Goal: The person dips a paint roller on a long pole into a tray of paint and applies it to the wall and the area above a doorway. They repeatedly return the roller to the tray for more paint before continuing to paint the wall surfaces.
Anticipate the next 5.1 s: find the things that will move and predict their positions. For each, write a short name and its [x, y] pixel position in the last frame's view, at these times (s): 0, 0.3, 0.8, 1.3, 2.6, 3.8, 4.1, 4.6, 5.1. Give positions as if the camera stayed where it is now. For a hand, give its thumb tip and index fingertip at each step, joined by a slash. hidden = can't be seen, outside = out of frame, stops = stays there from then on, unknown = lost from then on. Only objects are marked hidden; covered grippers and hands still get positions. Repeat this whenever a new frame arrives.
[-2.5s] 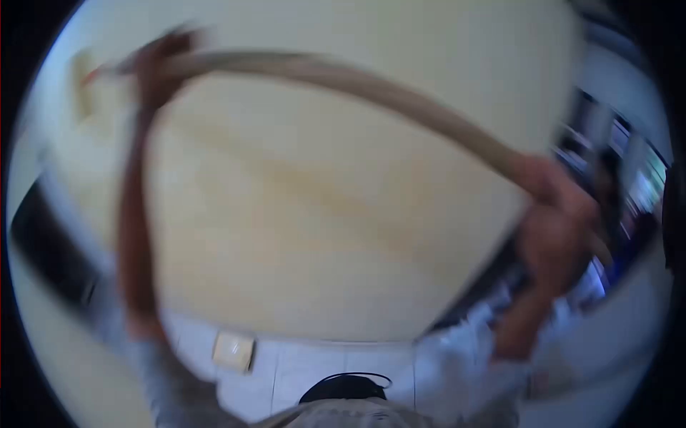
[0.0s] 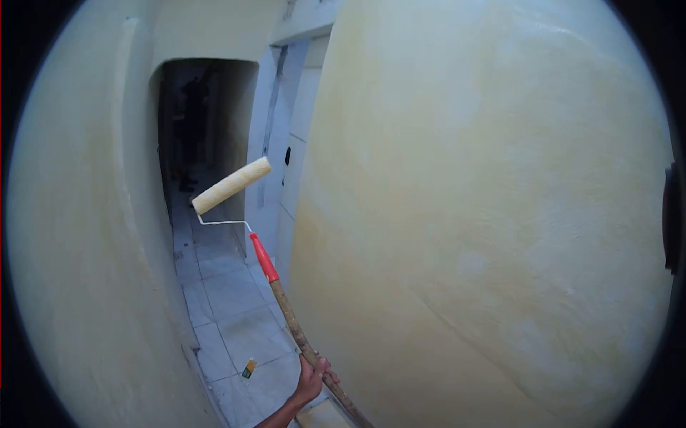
paint roller on a long wooden pole: [312, 358] [302, 364] [306, 374] [402, 290] [389, 55] [339, 64] [337, 36] [334, 18] [332, 53]
left hand: [325, 361]/[319, 356] [296, 333]/[298, 341] [306, 336]/[304, 347] [481, 225]/[466, 242] [330, 254]/[341, 273] [272, 211]/[273, 223] [281, 171]/[284, 185] [289, 132]/[294, 150] [267, 189]/[271, 202]
right hand: outside outside outside outside [381, 13]/[385, 26] [330, 34]/[335, 43] [344, 9]/[354, 17] outside [333, 29]/[342, 43]

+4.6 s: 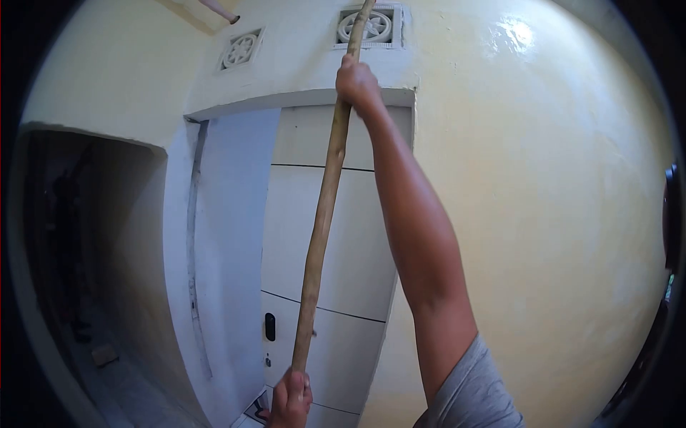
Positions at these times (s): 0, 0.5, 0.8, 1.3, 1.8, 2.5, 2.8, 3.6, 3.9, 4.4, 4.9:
paint roller on a long wooden pole: [341, 118] [330, 199] [339, 120] [311, 224] [325, 188] [313, 109] [310, 120] [312, 186] [314, 140] [314, 215] [317, 199]
left hand: [293, 376]/[308, 391] outside [291, 380]/[310, 396] outside [279, 426]/outside [271, 249]/[279, 292] [266, 326]/[276, 352] [274, 399]/[281, 408] [279, 335]/[288, 354] [293, 425]/outside [301, 417]/[289, 426]
right hand: [344, 58]/[346, 71] [334, 142]/[332, 168] [349, 46]/[346, 67] [313, 177]/[309, 203] [326, 131]/[329, 157] [326, 56]/[336, 72] [305, 111]/[318, 125] [291, 224]/[299, 235] [310, 117]/[316, 135] [286, 269]/[295, 280] [293, 241]/[303, 253]

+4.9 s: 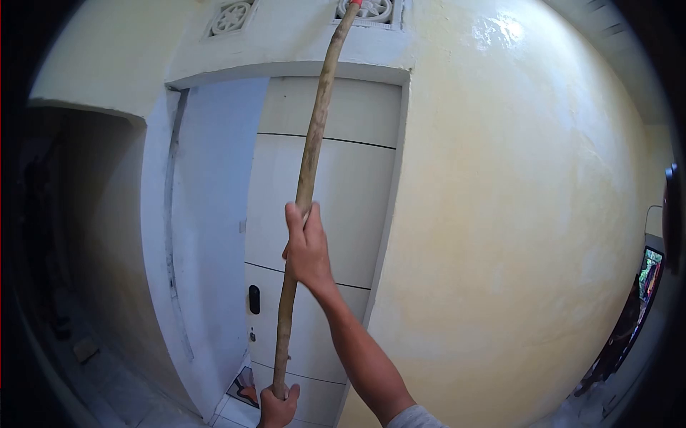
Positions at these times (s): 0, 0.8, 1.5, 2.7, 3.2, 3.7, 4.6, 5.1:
paint roller on a long wooden pole: [310, 166] [373, 74] [341, 177] outside outside [510, 411] [508, 408] [492, 420]
left hand: [297, 392]/[286, 403] [390, 270]/[365, 261] [323, 407]/[319, 411] [296, 411]/[271, 381] outside [471, 381]/[468, 377] [525, 367]/[516, 377] [506, 386]/[499, 397]
right hand: [292, 206]/[298, 220] [362, 34]/[363, 55] [338, 267]/[340, 271] outside [500, 418]/[507, 411] [507, 415]/[512, 410] outside/[476, 427] outside

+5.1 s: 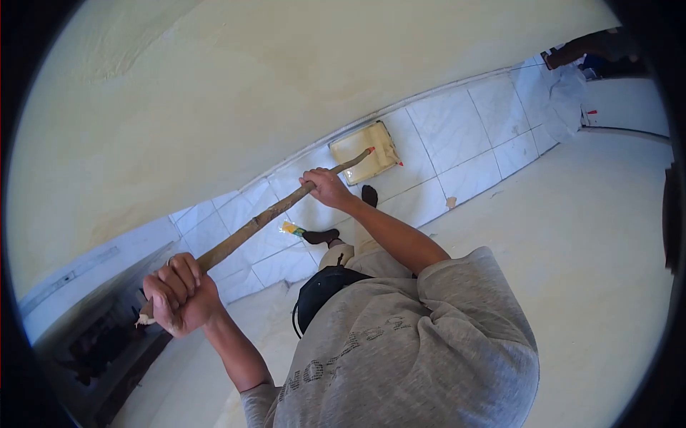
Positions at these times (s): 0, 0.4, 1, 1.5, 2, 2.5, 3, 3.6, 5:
paint roller on a long wooden pole: [303, 190] [292, 192] [267, 223] [258, 225] [251, 229] [263, 224] [254, 233] [250, 249] hidden
left hand: [156, 297]/[172, 304] [176, 285]/[189, 292] [178, 319]/[185, 327] [166, 324]/[174, 331] [152, 330]/[162, 338] [166, 316]/[176, 323] [166, 320]/[178, 328] [189, 305]/[198, 309] unknown
right hand: [306, 188]/[307, 183] [306, 186]/[312, 185] [288, 215]/[293, 212] [278, 217]/[284, 215] [273, 228]/[272, 224] [288, 217]/[286, 215] [282, 223]/[281, 220] [287, 219]/[290, 217] unknown

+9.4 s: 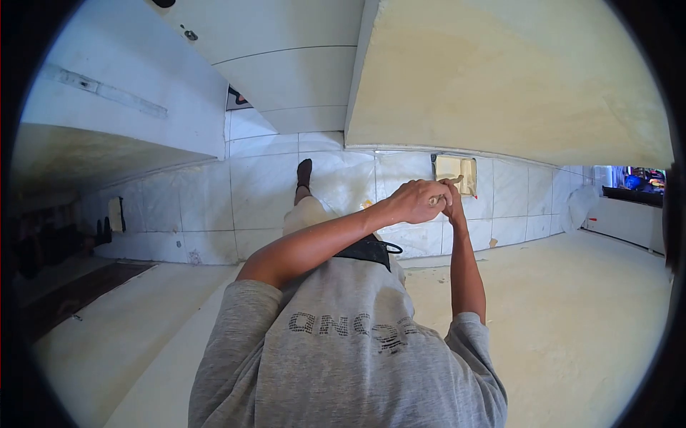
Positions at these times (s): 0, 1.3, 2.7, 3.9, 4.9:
paint roller on a long wooden pole: [445, 189] [419, 179] [433, 172] hidden [428, 181]
left hand: [443, 203]/[445, 202] [353, 185]/[365, 187] [322, 174]/[324, 176] unknown
right hand: [431, 193]/[437, 184] [370, 180]/[384, 177] [424, 169]/[417, 171] unknown

